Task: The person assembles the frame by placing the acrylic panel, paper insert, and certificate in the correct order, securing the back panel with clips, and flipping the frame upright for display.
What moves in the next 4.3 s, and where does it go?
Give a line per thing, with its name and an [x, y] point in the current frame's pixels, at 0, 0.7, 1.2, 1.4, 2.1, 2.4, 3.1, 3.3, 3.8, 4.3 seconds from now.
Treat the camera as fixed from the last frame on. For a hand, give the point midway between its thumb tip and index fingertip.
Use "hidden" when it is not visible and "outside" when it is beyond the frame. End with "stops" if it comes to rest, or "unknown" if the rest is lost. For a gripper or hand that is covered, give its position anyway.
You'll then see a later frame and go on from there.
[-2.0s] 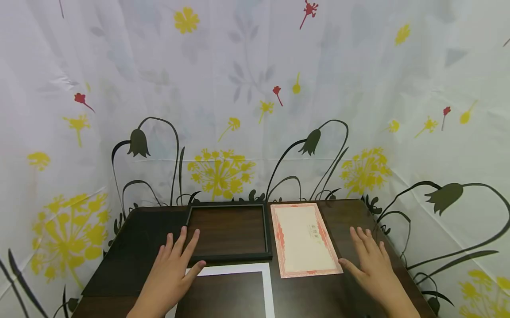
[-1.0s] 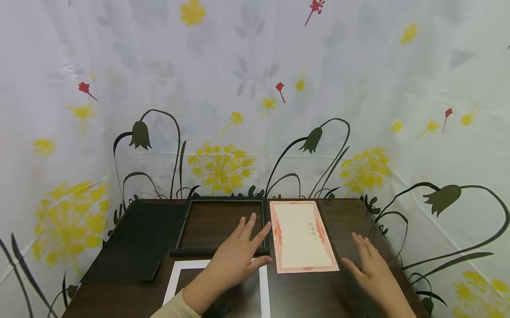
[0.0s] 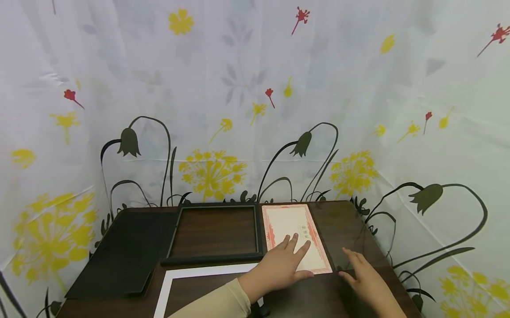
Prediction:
left hand: [301, 255] [325, 267] [334, 267] [333, 267] [333, 266] [332, 267] [331, 266] [332, 266] [329, 268] [330, 260]
right hand: [328, 259] [330, 263] [332, 265] [333, 266] [334, 268] [334, 269] [354, 264] [364, 265] [345, 263] [357, 259]

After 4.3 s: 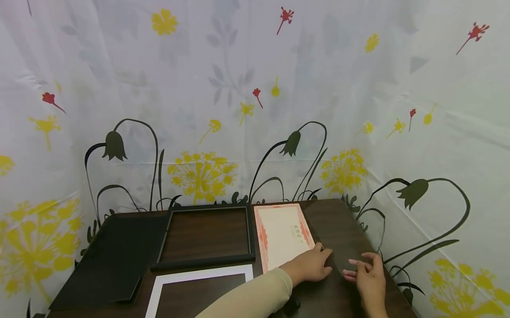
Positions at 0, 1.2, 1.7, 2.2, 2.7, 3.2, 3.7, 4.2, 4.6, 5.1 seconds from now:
clear acrylic panel: [330, 231] [309, 236] [297, 241] [273, 240] [266, 238] [251, 236] [228, 229] [213, 230] stops
left hand: [322, 258] [265, 223] [239, 241] [217, 249] [207, 248] [198, 242] [180, 238] [166, 238] [162, 240] [166, 248]
right hand: [349, 256] [341, 255] [325, 251] [304, 253] [296, 251] [280, 239] [258, 228] [243, 227] stops

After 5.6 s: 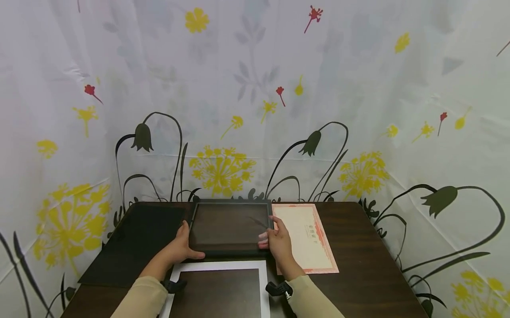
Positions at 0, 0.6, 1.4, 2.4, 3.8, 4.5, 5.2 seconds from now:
right hand: [259, 222] [259, 222] [258, 222] [258, 225] [259, 229] [261, 234] [249, 270]

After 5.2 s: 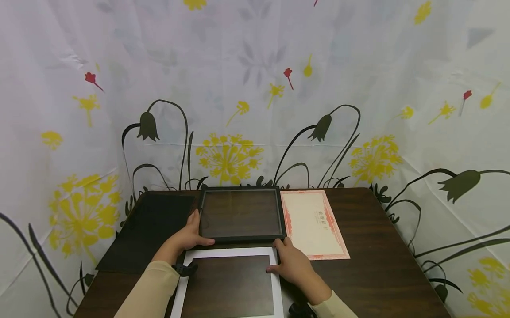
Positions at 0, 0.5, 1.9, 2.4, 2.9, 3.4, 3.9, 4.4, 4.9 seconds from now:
white paper mat insert: [228, 282] [228, 282] [236, 292] [242, 291] [252, 281] [257, 273] [265, 259] [267, 248] [269, 238]
right hand: [259, 258] [260, 258] [265, 265] [276, 274] [288, 267] [290, 249] [297, 250] [297, 252] [297, 247]

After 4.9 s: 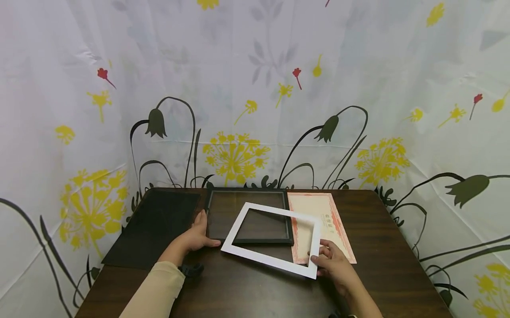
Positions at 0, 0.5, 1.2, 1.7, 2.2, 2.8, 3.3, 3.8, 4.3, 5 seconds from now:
white paper mat insert: [274, 238] [277, 224] [269, 220] [261, 219] [251, 218] stops
right hand: [302, 248] [300, 239] [297, 234] [291, 229] [280, 229] [278, 232] [277, 235] [276, 237] [279, 241] [332, 257]

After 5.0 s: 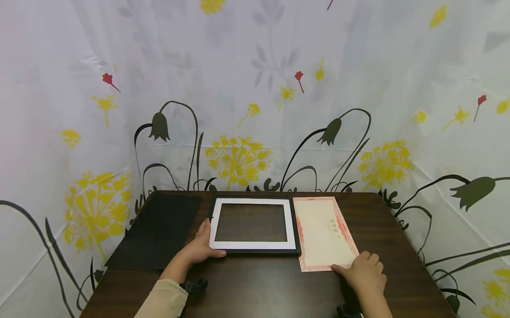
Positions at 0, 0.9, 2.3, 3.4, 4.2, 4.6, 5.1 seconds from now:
white paper mat insert: [253, 223] [253, 223] [253, 223] [253, 223] [258, 225] [263, 228] [268, 233]
red-bordered certificate: [325, 231] [323, 229] [329, 223] [338, 220] [335, 213] [332, 211] [327, 213]
black picture frame: [254, 224] hidden hidden [254, 224] [260, 226] [264, 230] [269, 234]
right hand: [335, 261] [333, 248] [326, 251] [351, 247] [352, 241] [350, 237] [346, 236]

